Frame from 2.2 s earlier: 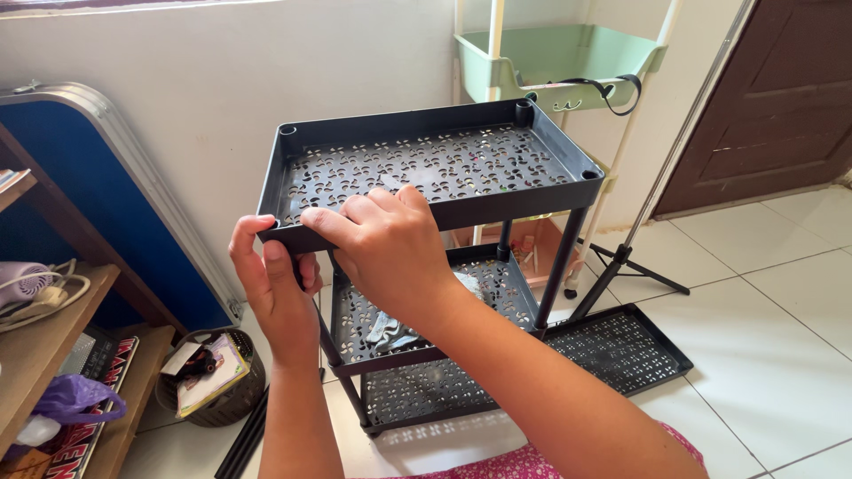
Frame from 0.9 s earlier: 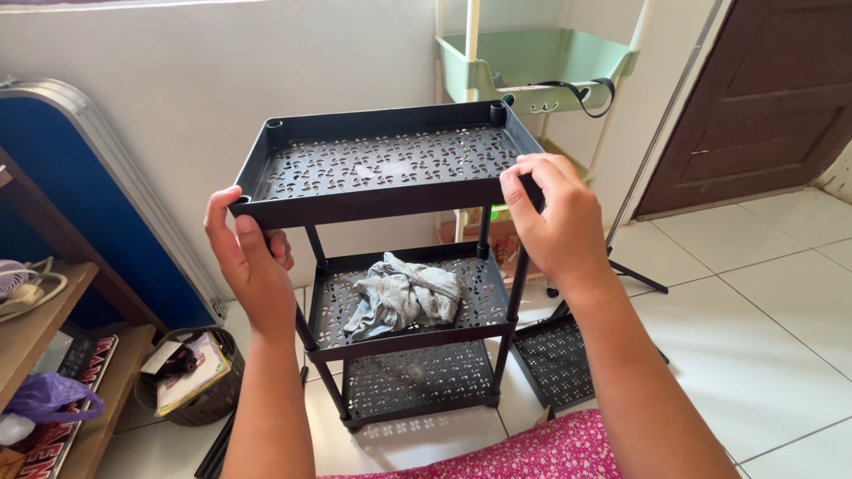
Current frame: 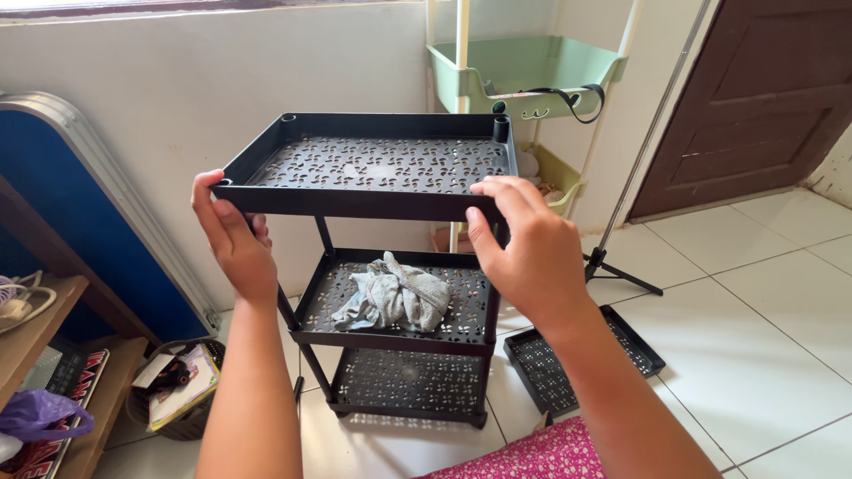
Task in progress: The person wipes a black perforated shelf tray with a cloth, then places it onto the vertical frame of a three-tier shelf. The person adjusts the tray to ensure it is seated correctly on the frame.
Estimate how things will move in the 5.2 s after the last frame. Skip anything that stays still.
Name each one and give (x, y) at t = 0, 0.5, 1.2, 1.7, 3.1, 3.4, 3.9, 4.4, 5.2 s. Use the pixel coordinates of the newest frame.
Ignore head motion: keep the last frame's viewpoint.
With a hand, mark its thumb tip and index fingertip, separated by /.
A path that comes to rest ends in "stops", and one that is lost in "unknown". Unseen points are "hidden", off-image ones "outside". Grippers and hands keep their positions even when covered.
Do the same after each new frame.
black perforated shelf tray: (373, 162) (374, 167) (378, 167) (367, 173) (343, 180) stops
black tiered shelf frame: (397, 303) (389, 307) (393, 305) (379, 310) stops
left hand: (217, 197)/(223, 171) (241, 196)/(211, 161) (512, 246)/(492, 197) (452, 264)/(443, 218) (470, 193)/(469, 162) (469, 196)/(472, 158) stops
right hand: (473, 210)/(478, 189) (487, 214)/(477, 180) (522, 211)/(505, 169) (513, 208)/(523, 159) (480, 205)/(472, 189) (481, 202)/(473, 191) (471, 205)/(472, 198) stops

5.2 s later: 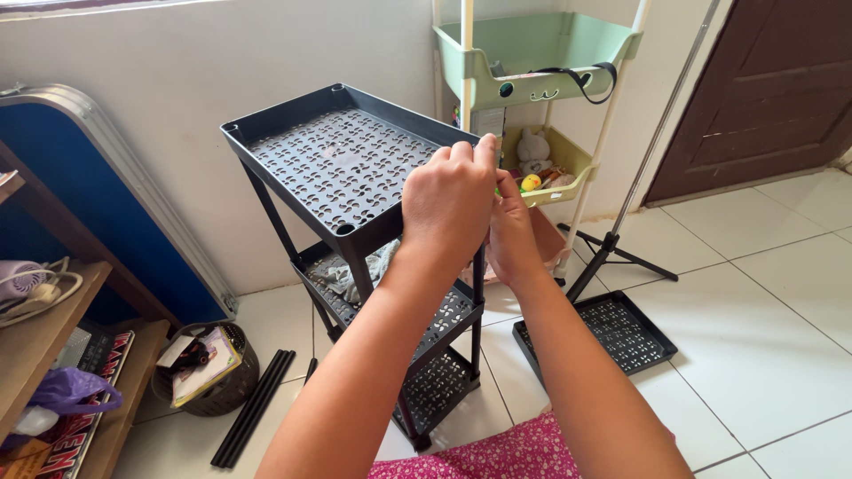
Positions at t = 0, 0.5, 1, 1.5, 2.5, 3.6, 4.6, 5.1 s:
black tiered shelf frame: (386, 298) (387, 299) (387, 298) (386, 298) (387, 298) (380, 288) stops
left hand: (477, 177)/(486, 137) (475, 180)/(486, 135) (475, 182)/(485, 139) (476, 185)/(485, 140) (478, 178)/(480, 146) (477, 174)/(473, 161) (474, 184)/(469, 168) (473, 186)/(471, 171)
right hand: (483, 186)/(479, 175) (486, 186)/(480, 178) (489, 186)/(481, 181) (488, 187)/(480, 180) (479, 188)/(496, 143) (482, 138)/(445, 153) (483, 144)/(441, 156) (483, 145)/(442, 157)

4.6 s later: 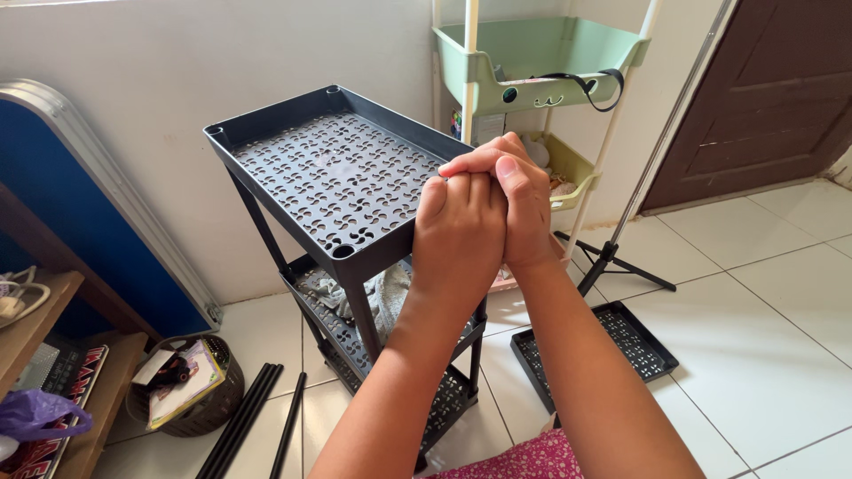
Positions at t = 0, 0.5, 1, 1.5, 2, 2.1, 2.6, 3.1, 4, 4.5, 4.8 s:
black tiered shelf frame: (382, 311) (382, 311) (383, 311) (384, 311) (384, 312) (384, 312) (384, 313) (384, 315) (397, 333) (385, 339) (386, 331)
left hand: (488, 203)/(483, 186) (487, 206)/(485, 189) (487, 207)/(485, 190) (488, 206)/(485, 191) (488, 207)/(485, 192) (487, 208)/(485, 191) (488, 209)/(485, 190) (488, 208)/(485, 191) (402, 214)/(402, 162) (352, 224)/(384, 195) (355, 222)/(380, 194)
right hand: (504, 163)/(455, 174) (505, 164)/(455, 174) (506, 165)/(455, 174) (506, 165)/(456, 175) (509, 165)/(458, 175) (508, 166)/(458, 176) (508, 167)/(457, 176) (508, 167)/(457, 176) (476, 155)/(447, 144) (472, 168)/(445, 156) (472, 162)/(443, 151)

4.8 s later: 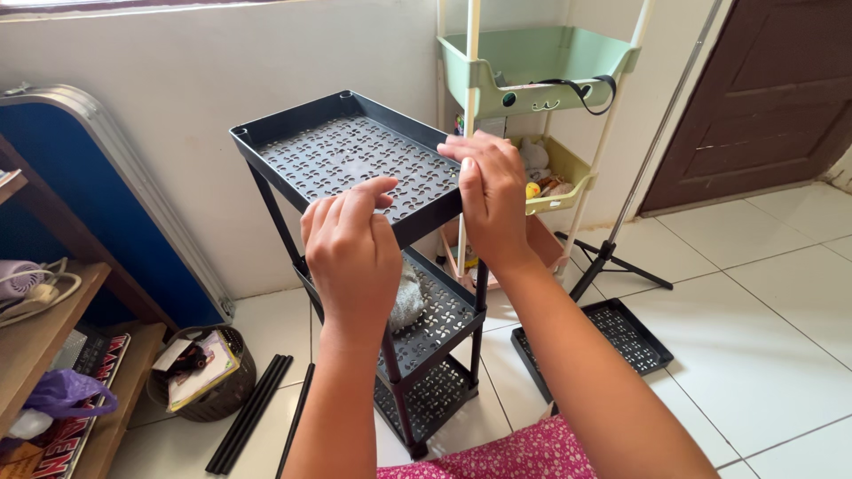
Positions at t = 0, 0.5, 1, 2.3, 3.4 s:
black perforated shelf tray: (354, 164) (365, 169) (387, 170) (446, 164) (441, 163)
black tiered shelf frame: (395, 307) (396, 316) (406, 314) (451, 307) (447, 297)
left hand: (370, 210)/(392, 186) (321, 199)/(351, 161) (323, 188)/(350, 169) (290, 179)/(316, 163) (294, 186)/(314, 154)
right hand: (473, 160)/(447, 150) (378, 281)/(376, 210) (422, 268)/(416, 215) (594, 166)/(583, 186) (594, 166)/(580, 182)

